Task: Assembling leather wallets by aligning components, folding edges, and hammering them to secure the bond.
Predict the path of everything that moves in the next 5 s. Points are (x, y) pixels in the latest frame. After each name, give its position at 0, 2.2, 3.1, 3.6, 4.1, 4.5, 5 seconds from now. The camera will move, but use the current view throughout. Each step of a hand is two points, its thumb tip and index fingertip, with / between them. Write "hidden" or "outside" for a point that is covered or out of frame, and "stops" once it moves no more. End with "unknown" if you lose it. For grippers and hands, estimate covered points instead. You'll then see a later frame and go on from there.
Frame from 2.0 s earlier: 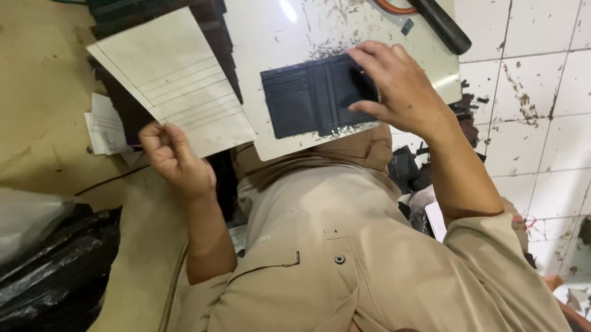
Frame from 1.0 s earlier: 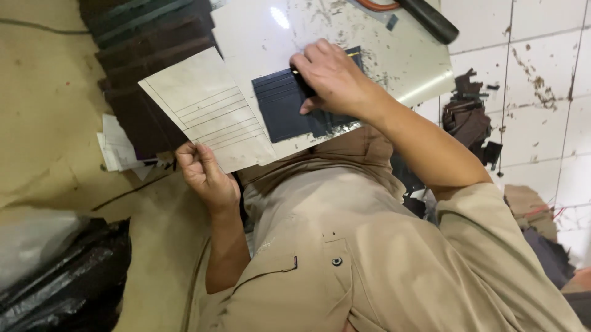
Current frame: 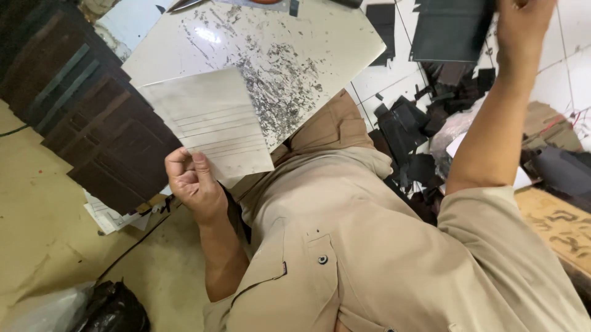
white lined paper template: (211, 124) (38, 41) (58, 58) stops
dark navy leather wallet panel: hidden outside (186, 171) (243, 126) (246, 108) (226, 99) (220, 103)
black-handled hammer: outside outside outside outside outside outside (220, 60)
left hand: (196, 154)/(192, 153) outside (127, 166)/(123, 164) (195, 120)/(184, 111) (196, 104)/(184, 95) (183, 93)/(176, 75) (252, 112)/(222, 93)

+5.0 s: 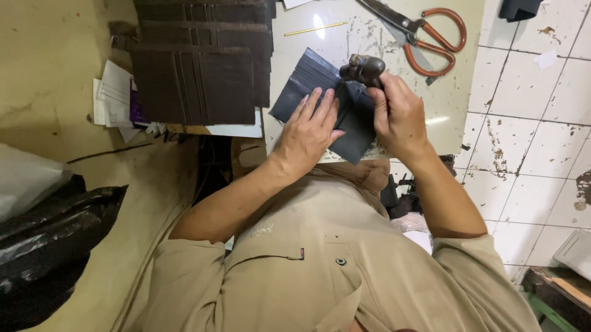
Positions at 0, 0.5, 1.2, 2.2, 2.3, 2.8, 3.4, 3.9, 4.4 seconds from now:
dark navy leather wallet panel: (328, 106) (327, 107) (330, 109) (347, 123) (346, 126) (339, 119) (341, 114) stops
black-handled hammer: (377, 85) (369, 93) (380, 101) (434, 87) stops
left hand: (345, 131)/(338, 101) (345, 131)/(337, 102) (344, 132)/(338, 101) (322, 96)/(313, 87) (319, 98)/(309, 88) (322, 99)/(307, 70) (323, 110)/(310, 76) (324, 103)/(307, 77) (327, 97)/(309, 74)
right hand: (374, 90)/(373, 76) (364, 95)/(366, 74) (375, 104)/(378, 86) (346, 89)/(351, 65) (326, 91)/(326, 72) (320, 72)/(317, 66) (316, 66)/(309, 59) (314, 70)/(309, 64) (321, 74)/(317, 70)

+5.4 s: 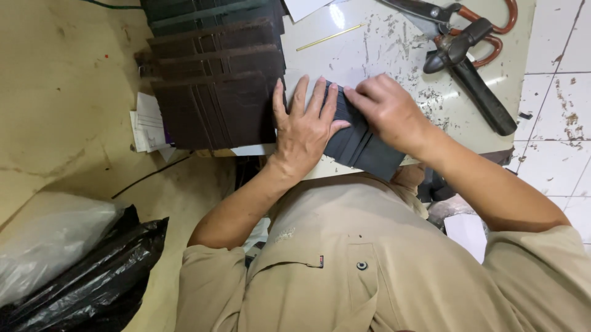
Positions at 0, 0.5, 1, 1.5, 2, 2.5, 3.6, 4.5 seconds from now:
left hand: (351, 119)/(335, 87) (350, 121)/(345, 93) (353, 123)/(354, 99) (367, 132)/(362, 101) (378, 144)/(371, 104) (376, 143)/(376, 108) (382, 148)/(398, 117) (381, 141)/(397, 120)
right hand: (353, 99)/(349, 94) (369, 102)/(359, 97) (370, 112)/(364, 104) (380, 117)/(374, 108) (393, 120)/(386, 112) (396, 126)/(389, 115) (423, 140)/(417, 128) (461, 88)/(470, 71)

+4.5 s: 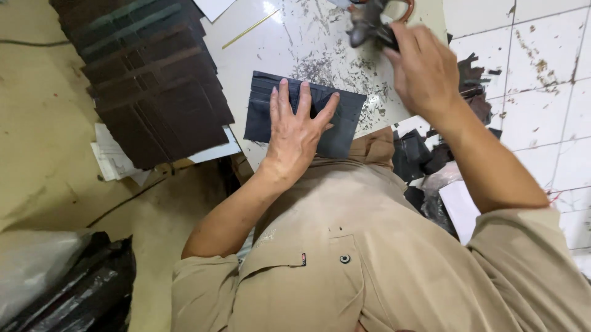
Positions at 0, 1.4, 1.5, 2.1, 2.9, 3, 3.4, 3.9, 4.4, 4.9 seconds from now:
dark navy leather wallet panel: (305, 113) (301, 117) (299, 117) (297, 117) stops
black-handled hammer: (392, 39) (360, 95) (351, 96) (340, 92) (309, 83) (309, 79) (292, 83) (275, 77) (279, 77) (298, 83)
left hand: (331, 118)/(337, 93) (322, 123)/(285, 82) (323, 122)/(286, 82) (322, 121)/(285, 82) (323, 124)/(272, 83) (323, 124)/(272, 84) (319, 125)/(271, 86) (321, 123)/(276, 86) (319, 118)/(274, 92) (307, 110)/(277, 93)
right hand: (390, 49)/(395, 31) (360, 105)/(357, 76) (350, 105)/(345, 77) (339, 103)/(332, 77) (311, 93)/(300, 66) (307, 95)/(295, 67) (292, 89)/(280, 62) (279, 83)/(264, 57) (283, 88)/(268, 65) (302, 91)/(291, 68)

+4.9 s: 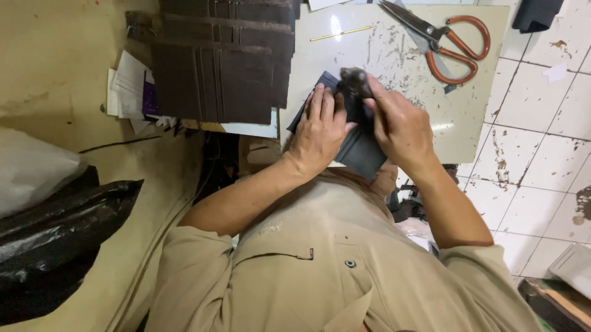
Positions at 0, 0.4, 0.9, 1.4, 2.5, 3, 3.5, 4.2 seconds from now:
black-handled hammer: (368, 95) (368, 88) (365, 99) (384, 108) (380, 105) (378, 110) (353, 87) (400, 118)
right hand: (370, 103)/(370, 80) (365, 99)/(367, 74) (365, 104)/(366, 79) (386, 116)/(391, 93) (377, 112)/(379, 84) (377, 116)/(381, 91) (350, 95)/(350, 68) (396, 126)/(402, 102)

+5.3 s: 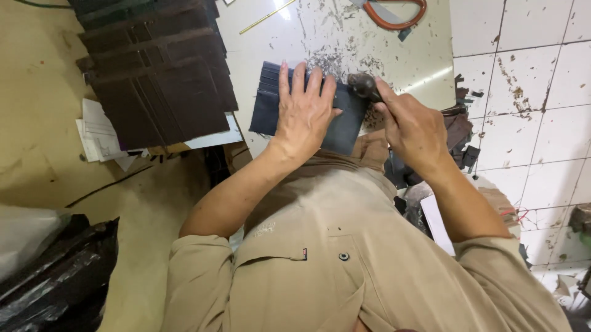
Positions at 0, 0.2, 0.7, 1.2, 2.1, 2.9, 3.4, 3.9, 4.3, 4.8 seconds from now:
white lined paper template: outside outside outside outside outside (270, 61) (294, 100) (338, 98) (316, 83) (316, 82)
dark navy leather wallet panel: (310, 108) (310, 107) (311, 108) (306, 90) (312, 91) stops
black-handled hammer: (380, 99) (389, 104) (412, 88) outside (416, 9) stops
thin yellow pen refill: (267, 17) (267, 17) (267, 17) (267, 17) hidden hidden hidden hidden (378, 84) (368, 82)
left hand: (339, 112)/(328, 80) (339, 110)/(332, 82) (335, 114)/(334, 74) (322, 50)/(312, 37) outside unknown
right hand: (385, 107)/(381, 81) (393, 111)/(393, 86) (412, 95)/(418, 72) (401, 5)/outside (337, 50)/(322, 35) (366, 94)/(354, 94) (357, 114)/(360, 85) (389, 96)/(394, 75) (365, 88)/(376, 58) (357, 88)/(361, 60)

